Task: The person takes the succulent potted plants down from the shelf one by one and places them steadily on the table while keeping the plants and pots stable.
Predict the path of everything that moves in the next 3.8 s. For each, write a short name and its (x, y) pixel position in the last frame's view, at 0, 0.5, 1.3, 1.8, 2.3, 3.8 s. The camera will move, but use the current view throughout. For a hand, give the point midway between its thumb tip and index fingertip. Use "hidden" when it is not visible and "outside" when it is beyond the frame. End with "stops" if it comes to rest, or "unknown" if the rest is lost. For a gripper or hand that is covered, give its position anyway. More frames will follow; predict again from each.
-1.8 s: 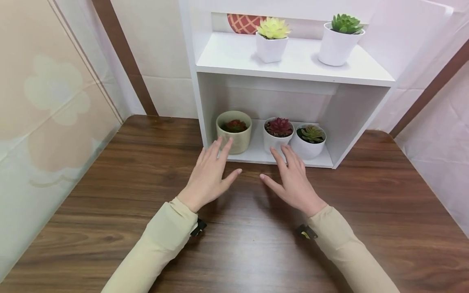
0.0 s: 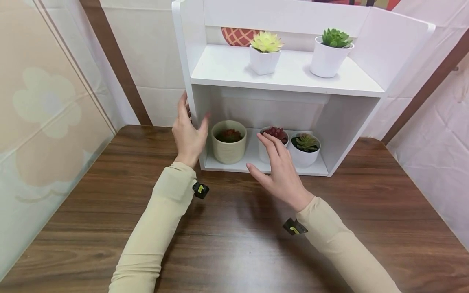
left hand: (188, 103) (188, 109) stops
right hand: (243, 150) (248, 134) (267, 94) (268, 75) (267, 69) (254, 61)

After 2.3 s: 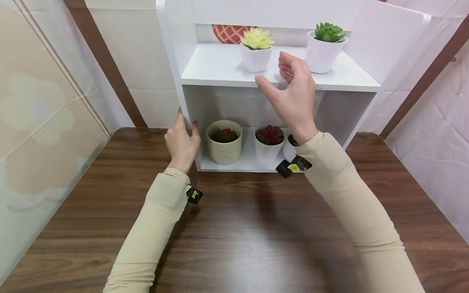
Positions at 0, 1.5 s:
right hand: (258, 66) (245, 59)

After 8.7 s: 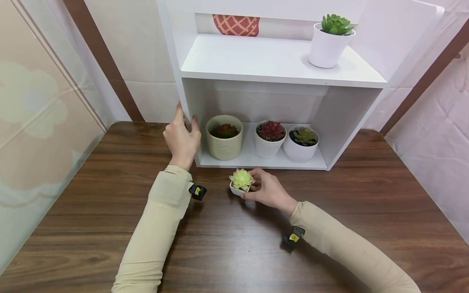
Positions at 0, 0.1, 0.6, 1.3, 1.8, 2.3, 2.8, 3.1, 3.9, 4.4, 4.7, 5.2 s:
right hand: (236, 186) (236, 186) (235, 186) (240, 179) (244, 167) (253, 150) (260, 140) (271, 126) (310, 91) (322, 74) (323, 71) (328, 64)

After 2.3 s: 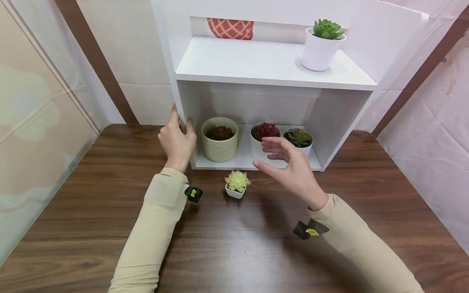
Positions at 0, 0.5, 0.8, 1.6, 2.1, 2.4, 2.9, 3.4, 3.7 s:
right hand: (249, 152) (255, 141) (266, 128) (303, 93) (314, 77) (316, 74) (320, 67) (322, 60) (322, 54)

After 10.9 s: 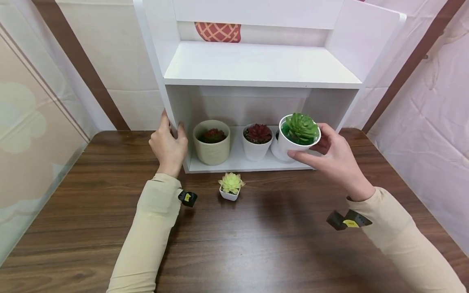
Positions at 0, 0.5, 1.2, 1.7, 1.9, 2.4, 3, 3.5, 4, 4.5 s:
bright green succulent in round white pot: (298, 136) (292, 145) (284, 159) (282, 167) (282, 170) (282, 175) (280, 179) stops
right hand: (287, 142) (283, 152) (276, 164) (273, 170) (273, 173) (273, 178) (271, 182) stops

